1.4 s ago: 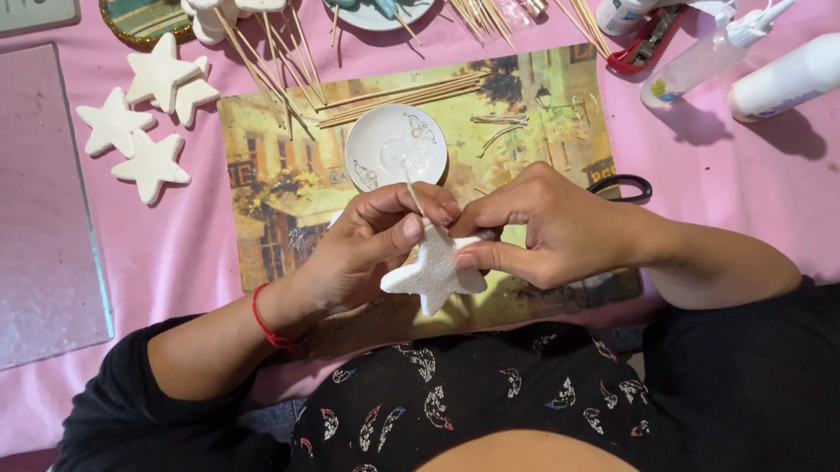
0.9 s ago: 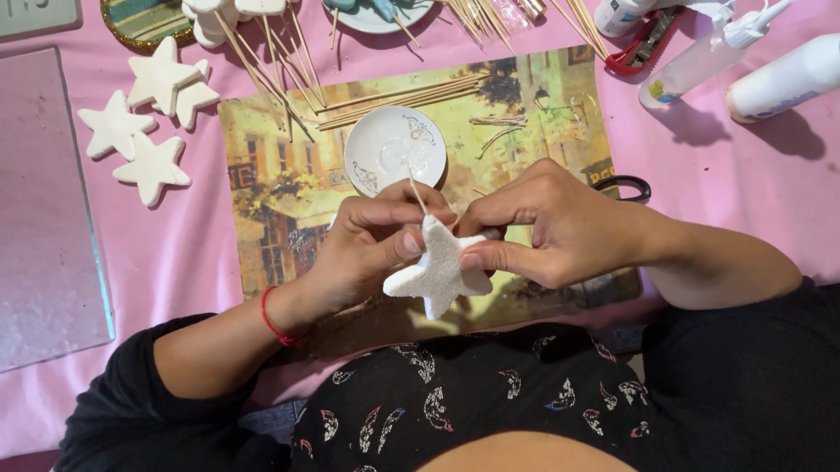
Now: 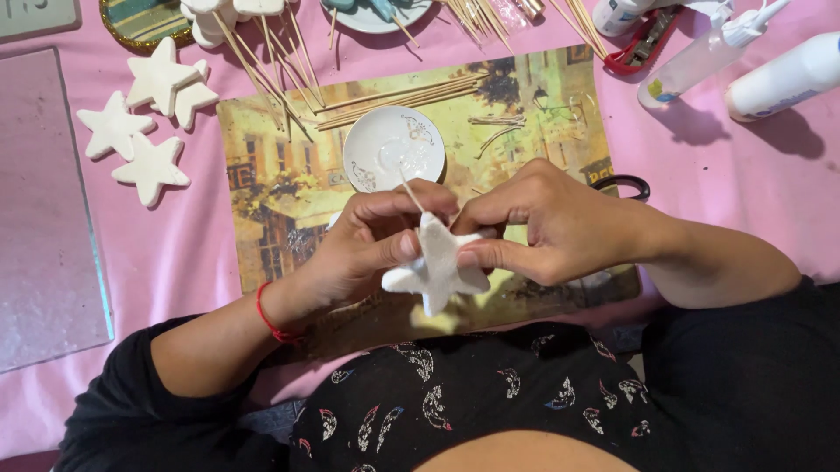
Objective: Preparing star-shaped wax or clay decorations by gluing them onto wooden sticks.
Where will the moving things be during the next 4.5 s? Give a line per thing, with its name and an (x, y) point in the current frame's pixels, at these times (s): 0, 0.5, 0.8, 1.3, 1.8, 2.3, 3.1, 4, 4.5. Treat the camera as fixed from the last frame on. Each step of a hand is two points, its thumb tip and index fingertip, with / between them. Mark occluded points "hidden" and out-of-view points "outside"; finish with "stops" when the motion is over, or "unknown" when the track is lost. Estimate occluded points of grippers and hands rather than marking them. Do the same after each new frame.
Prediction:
white star decoration with string: (437, 267) (432, 248) (430, 243) (421, 212) (420, 213) (428, 216) (442, 183) (488, 327) (481, 317)
left hand: (418, 247)/(450, 211) (418, 220)/(417, 216) (399, 213)/(424, 182) (426, 231)/(433, 187) (431, 232)/(427, 193) (284, 165)/(314, 214) (459, 326)/(475, 309) (472, 331)/(473, 309) (463, 324)/(459, 306)
right hand: (472, 259)/(472, 258) (463, 246)/(464, 243) (463, 239)/(457, 236) (451, 210)/(447, 206) (448, 217)/(448, 208) (461, 213)/(457, 203) (476, 186)/(470, 165) (461, 80)/(457, 74) (442, 79)/(435, 79)

